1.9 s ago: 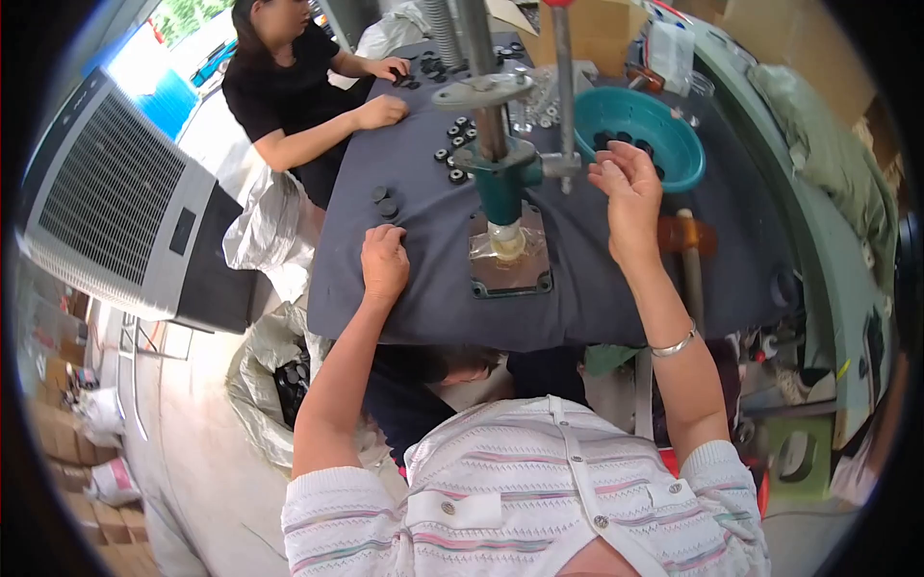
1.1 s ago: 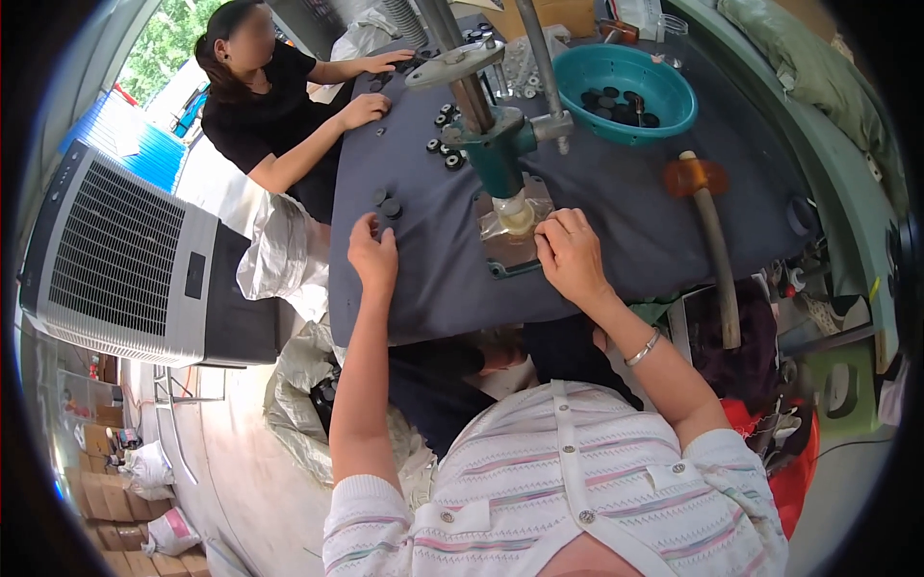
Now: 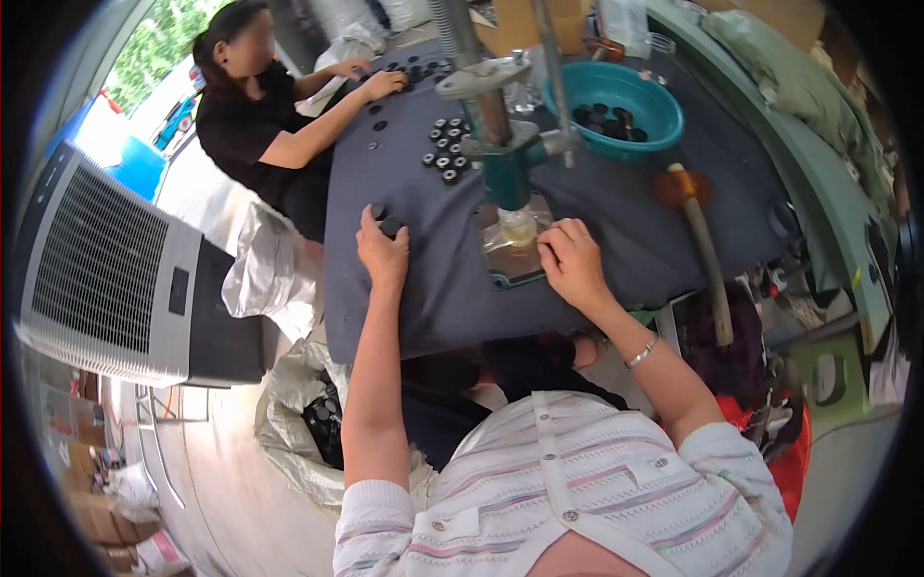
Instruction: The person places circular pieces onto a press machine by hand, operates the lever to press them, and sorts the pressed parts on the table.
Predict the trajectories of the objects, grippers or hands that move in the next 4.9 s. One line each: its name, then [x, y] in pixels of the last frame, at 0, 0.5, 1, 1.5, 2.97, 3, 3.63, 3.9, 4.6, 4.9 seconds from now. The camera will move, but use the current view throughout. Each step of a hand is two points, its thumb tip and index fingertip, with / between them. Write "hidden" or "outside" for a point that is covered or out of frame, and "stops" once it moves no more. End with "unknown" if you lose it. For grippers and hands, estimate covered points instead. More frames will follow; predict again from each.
metal press lever with red knob: [553, 61] [553, 61] [553, 61] [554, 58] [628, 201] stops
black round piece: [390, 226] [496, 231] [508, 233] [506, 232] [487, 239] [485, 238] stops
left hand: [404, 230]/[369, 205] [510, 244]/[479, 187] [522, 235]/[491, 178] [526, 237]/[491, 177] [503, 246]/[481, 197] [503, 246]/[482, 197] [491, 243]/[477, 202] stops
right hand: [545, 244]/[547, 242] [564, 234]/[566, 230] [604, 114]/[606, 109] outside [609, 294]/[605, 292] [609, 293]/[605, 291] [603, 295]/[598, 291] stops

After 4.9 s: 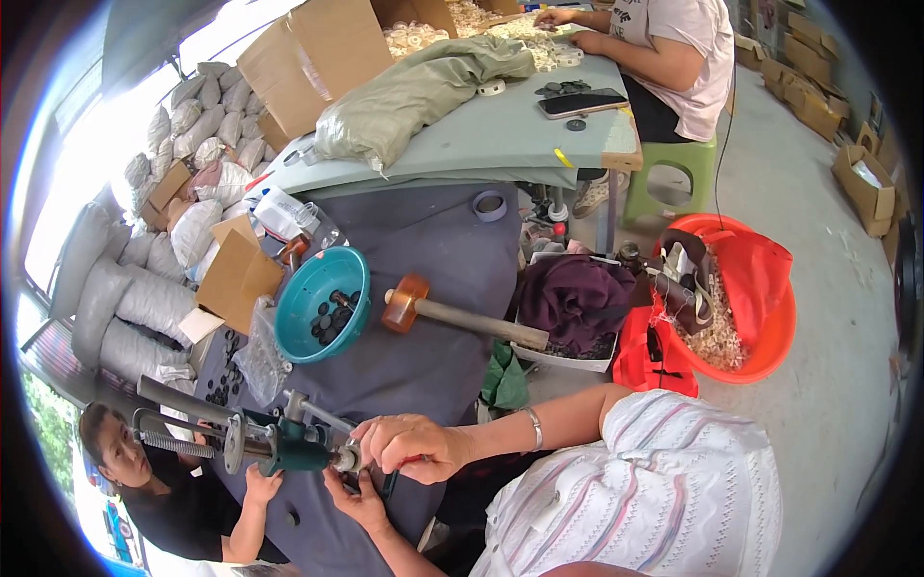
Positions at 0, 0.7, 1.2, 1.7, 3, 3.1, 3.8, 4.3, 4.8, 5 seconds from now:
metal press lever with red knob: [335, 421] [334, 424] [335, 422] [334, 422] [244, 376] [256, 373] [249, 368] [255, 375] [249, 382] [250, 374]
black round piece: [349, 479] [349, 481] [350, 481] [350, 481] [355, 475] [354, 477] outside hidden hidden hidden
left hand: [363, 471]/[327, 459] [363, 475]/[326, 461] [362, 474]/[328, 461] [361, 473]/[325, 461] [365, 472]/[324, 457] [364, 471]/[324, 460] outside [326, 555]/[294, 559] [315, 521]/[278, 525] [311, 523]/[275, 527]
right hand: [400, 466]/[394, 470] [399, 466]/[391, 470] [400, 467]/[392, 470] [401, 468]/[394, 470] [165, 332]/[169, 335] [173, 328]/[177, 328] stops

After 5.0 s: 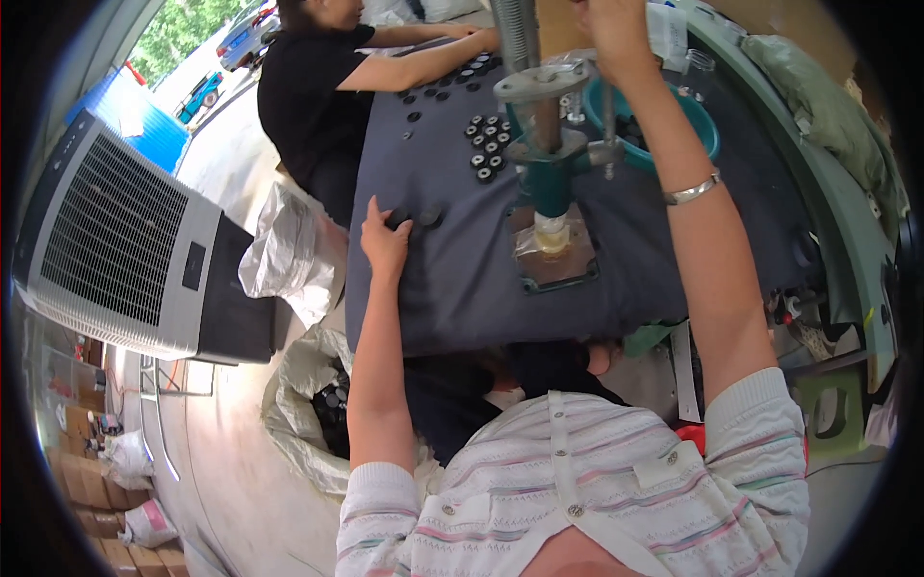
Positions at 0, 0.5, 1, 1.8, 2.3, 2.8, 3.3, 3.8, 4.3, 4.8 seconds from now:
metal press lever with red knob: [605, 84] [594, 86] [602, 68] [602, 68] [602, 68] [602, 68] [602, 68] [602, 68] [596, 71] [593, 124]
black round piece: [397, 218] [523, 238] [565, 243] [565, 243] [565, 243] [526, 240] [504, 236] [524, 236] [525, 240] [531, 244]
left hand: [406, 225]/[372, 195] [534, 248]/[504, 194] [432, 259]/[415, 219] [408, 353]/[400, 210] [428, 277]/[402, 203] [549, 249]/[508, 196] [521, 238]/[489, 194] [544, 241]/[515, 193] [543, 241]/[516, 195] [552, 253]/[512, 196]
right hand: outside outside [671, 30]/[654, 3] [810, 296]/[830, 242] [819, 285]/[828, 232] [755, 166]/[729, 130] [862, 217]/[862, 167] [771, 158]/[753, 129] outside [704, 29]/[682, 55]

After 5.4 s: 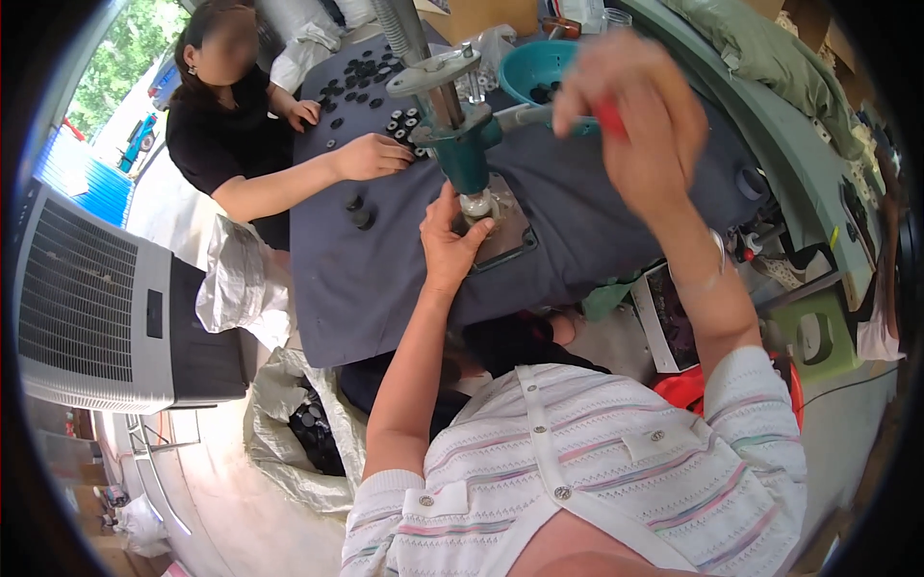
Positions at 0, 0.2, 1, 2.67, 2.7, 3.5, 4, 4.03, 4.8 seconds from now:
metal press lever with red knob: [546, 113] [514, 48] [498, 54] [510, 58] [507, 58] [502, 59] [503, 61] [504, 60] [511, 59]
black round piece: [362, 218] [362, 218] [362, 218] hidden hidden hidden [366, 222] [367, 221] [405, 219]
left hand: [493, 221]/[453, 174] [470, 234]/[438, 196] [358, 265]/[318, 244] [376, 229]/[365, 212] [377, 229]/[366, 211] [378, 229]/[364, 210] [378, 229]/[353, 204] [378, 228]/[353, 203] [417, 227]/[379, 185]
right hand: [616, 79]/[589, 83] outside outside stops

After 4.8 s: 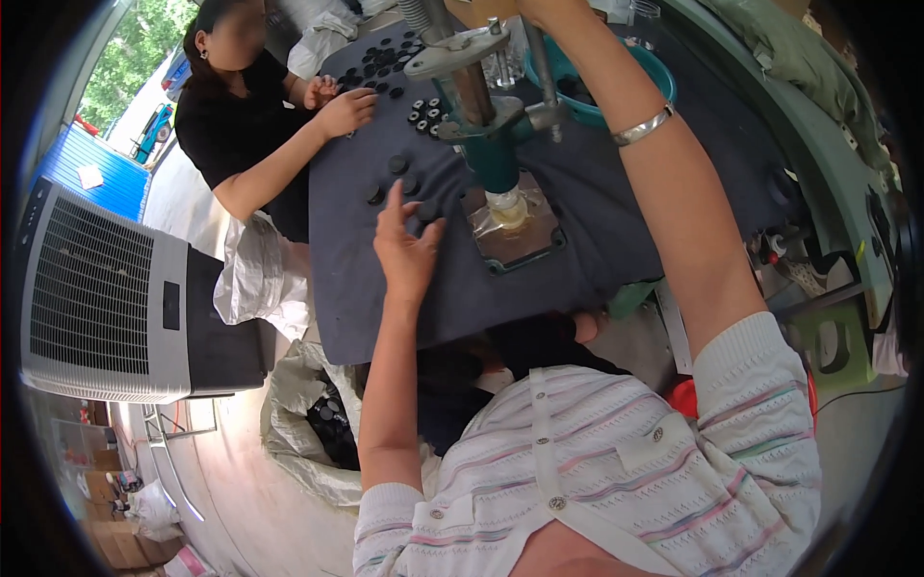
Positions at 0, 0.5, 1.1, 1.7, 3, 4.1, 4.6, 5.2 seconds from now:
metal press lever with red knob: [539, 52] [534, 55] [563, 82] [570, 116] [539, 53] [534, 59] [564, 105] [593, 181]
black round piece: [426, 218] [490, 219] [490, 220] [487, 219] hidden hidden hidden hidden
black round piece: [374, 193] [374, 193] [374, 193] [374, 193] [371, 195] [489, 222] [490, 224] [470, 230]
left hand: [438, 225]/[398, 182] [509, 223]/[481, 170] [514, 223]/[471, 170] [506, 217]/[463, 170] [386, 200]/[349, 185] [509, 222]/[476, 173] [513, 225]/[472, 175] [487, 230]/[453, 188]
right hand: outside outside [618, 3]/[592, 8] [671, 71]/[623, 63] outside outside [711, 70]/[659, 67] [623, 293]/[610, 292]

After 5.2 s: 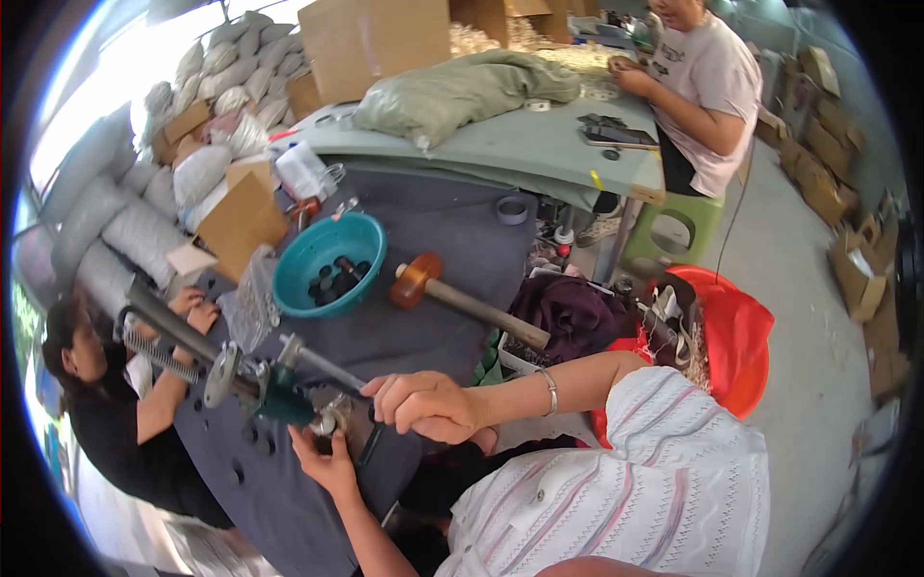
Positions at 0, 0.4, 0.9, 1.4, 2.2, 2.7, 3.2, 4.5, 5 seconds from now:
metal press lever with red knob: [335, 372] [334, 362] [289, 350] [257, 329] [270, 336] [262, 295] [259, 296] [260, 297] [265, 304]
black round piece: [322, 443] [314, 434] [324, 424] [324, 439] [315, 437] outside hidden hidden hidden
black round piece: [237, 475] [237, 475] [237, 475] [237, 475] [237, 475] [237, 475] [230, 475] [322, 427] [324, 427]
left hand: [336, 433]/[292, 419] [331, 424]/[287, 408] [340, 413]/[294, 397] [344, 427]/[293, 411] [331, 432]/[291, 421] outside [247, 471]/[214, 473] [343, 420]/[298, 393] [348, 413]/[298, 397]
right hand: [412, 423]/[406, 428] [411, 423]/[410, 431] [335, 335]/[318, 342] [216, 245]/[215, 271] [252, 269]/[245, 284] [177, 211]/[176, 227] [179, 217]/[181, 234] [178, 219]/[185, 231] [230, 253]/[218, 255]

